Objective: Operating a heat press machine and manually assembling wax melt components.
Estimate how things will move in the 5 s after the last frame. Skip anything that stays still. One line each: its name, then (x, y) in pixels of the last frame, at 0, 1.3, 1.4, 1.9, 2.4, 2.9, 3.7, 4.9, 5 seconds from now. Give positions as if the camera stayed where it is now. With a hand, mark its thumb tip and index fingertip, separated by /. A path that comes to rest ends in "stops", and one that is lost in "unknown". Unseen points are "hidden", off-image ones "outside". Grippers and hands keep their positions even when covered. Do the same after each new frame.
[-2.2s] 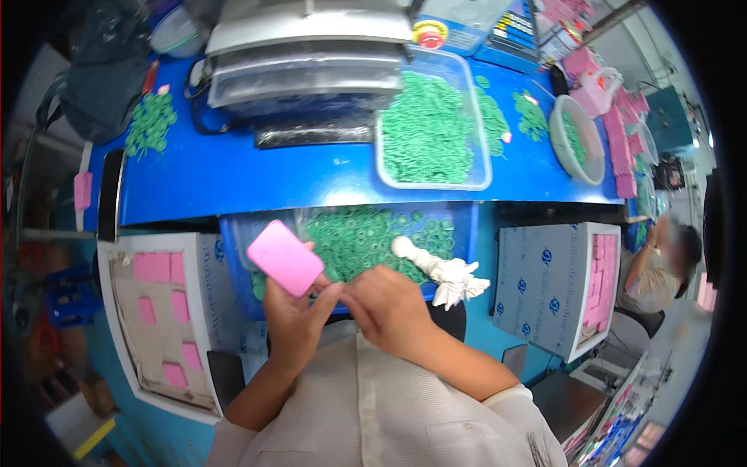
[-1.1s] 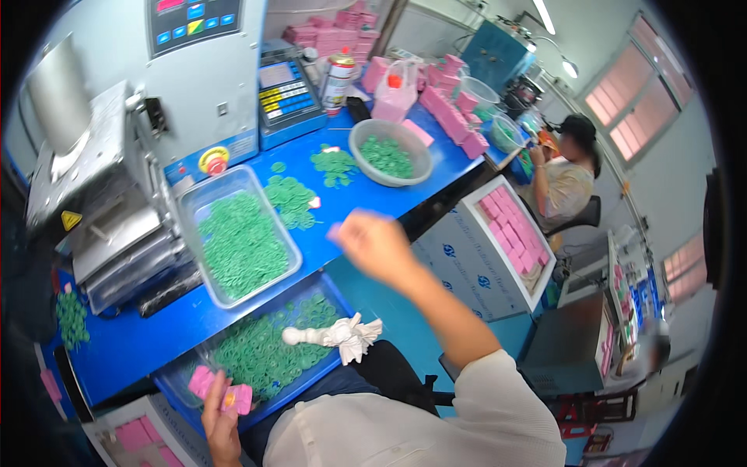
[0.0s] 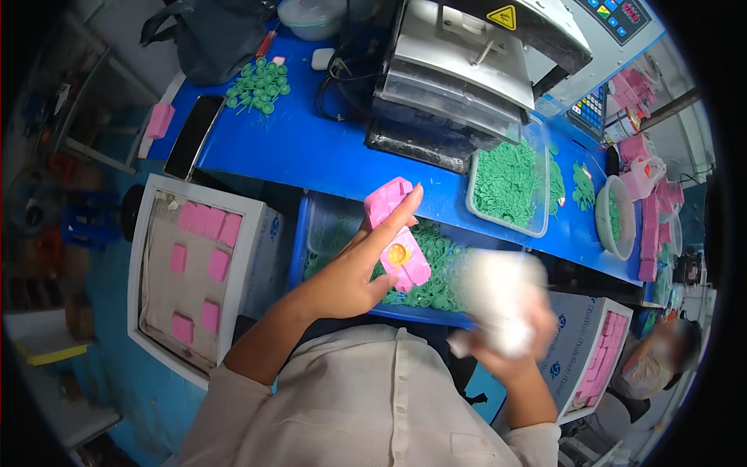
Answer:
pink silicone mold: (397, 237) (419, 281) (421, 280) (409, 288) (458, 296) (551, 310) (428, 298) (467, 117) (467, 113)
pink silicone mold: hidden hidden hidden hidden hidden (448, 172) (400, 178) hidden hidden
clear plastic plate: (453, 99) (453, 99) (453, 99) (453, 99) (453, 99) (429, 230) (402, 306) (450, 179) (450, 170)
left hand: (390, 280)/(412, 193) (418, 298)/(416, 237) (416, 301)/(418, 255) (409, 273)/(409, 263) (387, 77)/(427, 115) (373, 312)/(390, 311) (361, 367)/(376, 355) (391, 273)/(416, 274) (396, 255)/(419, 258)
right hand: (465, 329)/(498, 284) (440, 302)/(451, 253) (432, 299)/(439, 262) (407, 319)/(428, 260) (438, 329)/(480, 262) (540, 351)/(538, 266) (410, 332)/(452, 268) (457, 320)/(492, 248) (462, 296)/(493, 232)

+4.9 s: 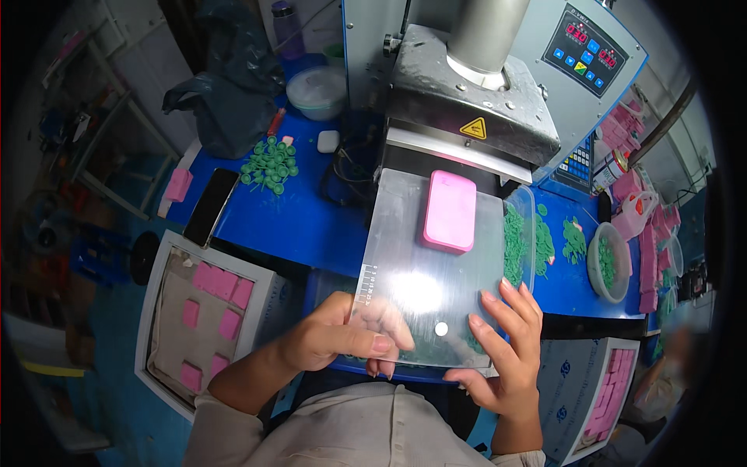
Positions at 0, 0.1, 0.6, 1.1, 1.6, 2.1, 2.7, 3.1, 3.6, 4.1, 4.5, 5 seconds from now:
pink silicone mold: hidden hidden (415, 253) (229, 295) (220, 315) stops
pink silicone mold: (190, 313) (190, 313) (190, 313) (190, 313) (197, 305) (237, 306) (406, 344) (424, 349) (413, 338) (420, 334) (418, 343) (406, 358)
clear plastic plate: (432, 269) (433, 260) (449, 185) (439, 189) stops
green wax piece with stem: hidden hidden hidden hidden hidden hidden hidden hidden (429, 334) (427, 339) (420, 344) (410, 348)
left hand: (382, 345)/(404, 345) (386, 331)/(409, 331) (432, 267)/(389, 241) (247, 309)/(232, 286) (211, 309)/(199, 302) (257, 316)/(231, 295) (404, 368)/(383, 347) (420, 379)/(399, 355) (385, 341)/(365, 330) (402, 347)/(395, 306) (429, 383)/(401, 323) (412, 374)/(395, 351)
right hand: (440, 381)/(470, 322) (446, 360)/(472, 308) (492, 228)/(487, 210) (504, 221)/(498, 207) (509, 223)/(502, 207) (489, 230)/(486, 213) (402, 373)/(426, 353) (432, 357)/(440, 351) (463, 330)/(453, 303) (442, 355)/(441, 315) (434, 368)/(439, 330) (422, 370)/(428, 361)

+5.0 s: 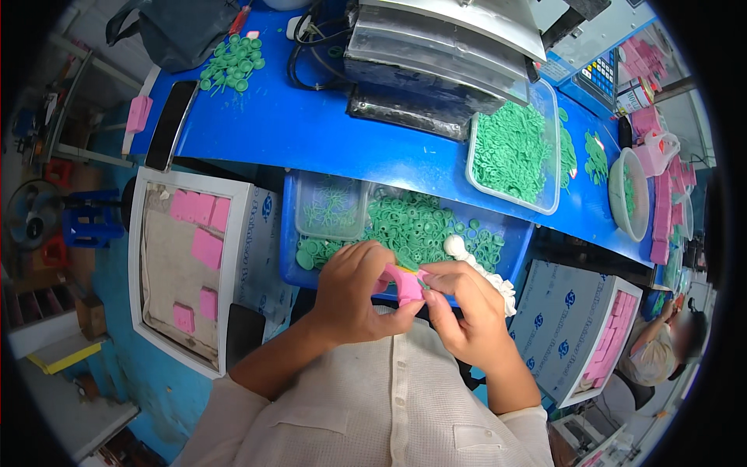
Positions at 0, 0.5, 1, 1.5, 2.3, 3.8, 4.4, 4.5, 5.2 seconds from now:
pink silicone mold: (404, 284) (400, 282) (386, 313) (387, 318) (388, 311) (407, 313) (343, 253) (338, 248) (308, 236)
white cloth powder pouch: (482, 272) (482, 272) (482, 272) (482, 272) (482, 272) (482, 272) (482, 272) (491, 285) (439, 276)
green wax piece with stem: (410, 267) (405, 267) (422, 249) (397, 270) (392, 270) hidden hidden hidden hidden
left hand: (413, 300)/(390, 271) (399, 298)/(388, 261) (410, 285)/(402, 274) (411, 283)/(409, 270) (408, 284)/(406, 275) (405, 279)/(408, 255) (297, 200)/(364, 220) (286, 198)/(356, 220) (264, 199)/(351, 215)
right hand: (425, 297)/(433, 285) (426, 289)/(435, 279) (441, 274)/(447, 267) (421, 286)/(426, 281) (429, 256)/(424, 262) (400, 318)/(404, 293) (388, 314)/(387, 288) (432, 284)/(446, 257) (434, 321)/(452, 278)

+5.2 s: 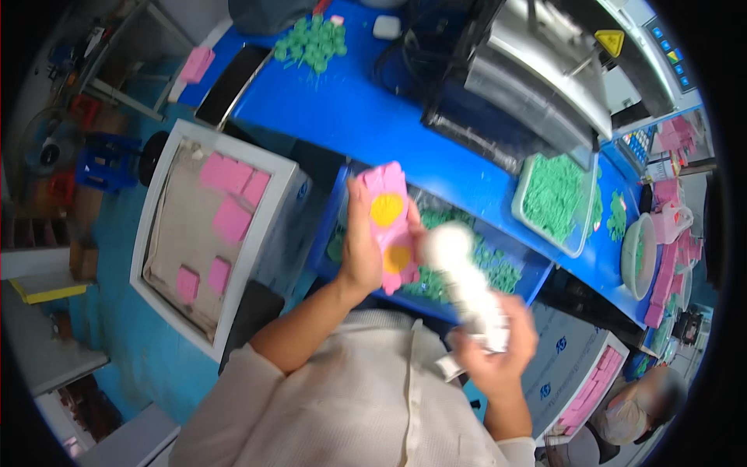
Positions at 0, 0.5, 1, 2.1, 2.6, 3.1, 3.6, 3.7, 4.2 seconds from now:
pink silicone mold: hidden hidden hidden (557, 60) (557, 60) (557, 60) (559, 78) (560, 82) (561, 103)
pink silicone mold: (390, 226) (395, 222) (411, 264) (455, 292) (458, 294) (454, 301) (447, 293) (456, 292) (604, 339)
white cloth powder pouch: (470, 292) (444, 299) (448, 274) (493, 308) stops
clear plastic plate: (531, 93) (531, 93) (531, 93) (531, 93) (531, 93) (531, 93) (531, 93) (531, 93) (517, 166)
left hand: (337, 182)/(409, 218) (349, 169)/(420, 215) (380, 195)/(438, 239) (447, 307)/(453, 275) (444, 305)/(445, 277) (444, 311)/(454, 280) (450, 275)/(450, 256) (458, 223)/(466, 213) (440, 261)/(444, 266)
right hand: (460, 332)/(488, 294) (453, 335)/(464, 297) (458, 313)/(469, 278) (455, 306)/(475, 273) (460, 307)/(474, 287) (459, 312)/(471, 292) (432, 318)/(469, 263) (435, 324)/(482, 264) (609, 385)/(605, 292)

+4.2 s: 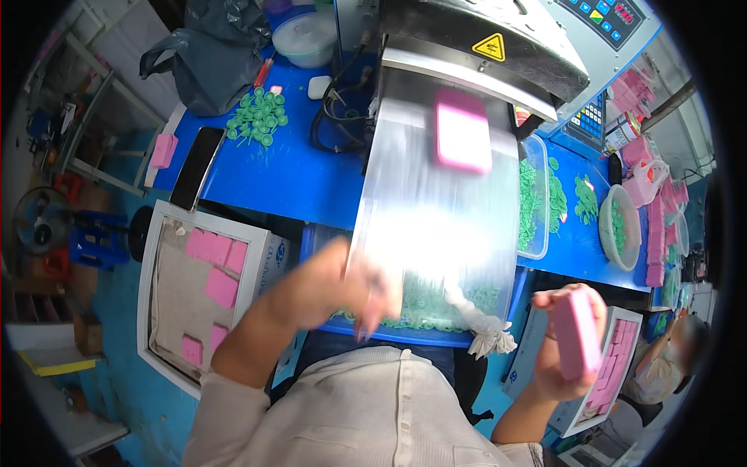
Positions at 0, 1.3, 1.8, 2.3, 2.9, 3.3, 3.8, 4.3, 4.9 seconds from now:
pink silicone mold: (462, 132) (340, 198) (340, 198) (340, 198) (342, 194) (272, 231) (203, 274) stops
pink silicone mold: (575, 334) (417, 335) (426, 282) (460, 164) hidden hidden hidden hidden hidden
pink silicone mold: (218, 336) (218, 336) (218, 336) (218, 336) (218, 336) (218, 336) (218, 336) (217, 333) (375, 316)
clear plastic plate: (434, 204) (388, 343) (411, 311) (441, 228) (443, 129) stops
left hand: (378, 306)/(389, 307) (356, 396)/(371, 383) (349, 403)/(365, 397) (364, 336)/(389, 338) (376, 218)/(342, 200) (289, 244)/(269, 223) (209, 281)/(201, 265) (232, 335)/(214, 324) (379, 333)/(371, 290)
right hand: (588, 379)/(571, 287) (402, 357)/(437, 315) (423, 385)/(493, 249) (445, 370)/(469, 302) (494, 178)/(486, 149) (517, 173)/(506, 151) (524, 170)/(512, 148) (522, 163)/(512, 134) (377, 332)/(389, 321)

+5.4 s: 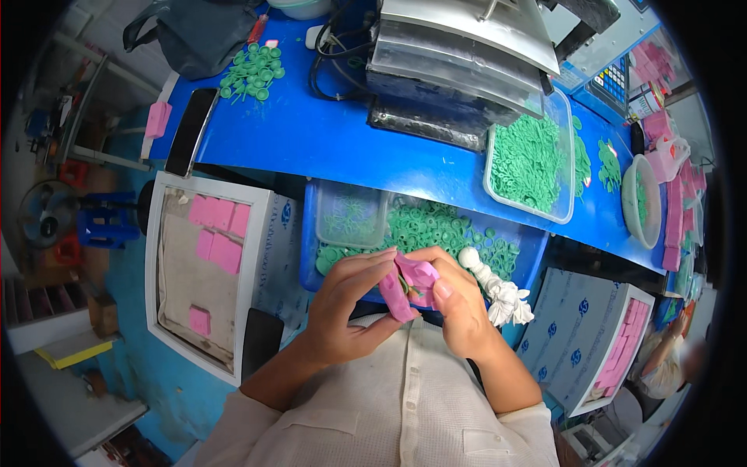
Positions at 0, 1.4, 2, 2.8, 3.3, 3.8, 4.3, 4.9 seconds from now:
pink silicone mold: (409, 286) (401, 277) (416, 279) (404, 280) (384, 318) (395, 301) (405, 318) (412, 311)
green wax piece with stem: (407, 286) (413, 283) (417, 277) (413, 278) (429, 271) (432, 276) (412, 277) (416, 287)
left hand: (404, 311)/(391, 263) (422, 356)/(378, 285) (435, 337)/(416, 230) (412, 301)/(410, 243) (366, 260)/(403, 300) (401, 262)/(404, 246) (420, 290)/(429, 276) (416, 292)/(425, 282)
right hand: (438, 281)/(413, 287) (442, 320)/(455, 280) (445, 313)/(456, 299) (422, 298)/(439, 286) (438, 282)/(458, 280) (444, 288)/(460, 283) unknown

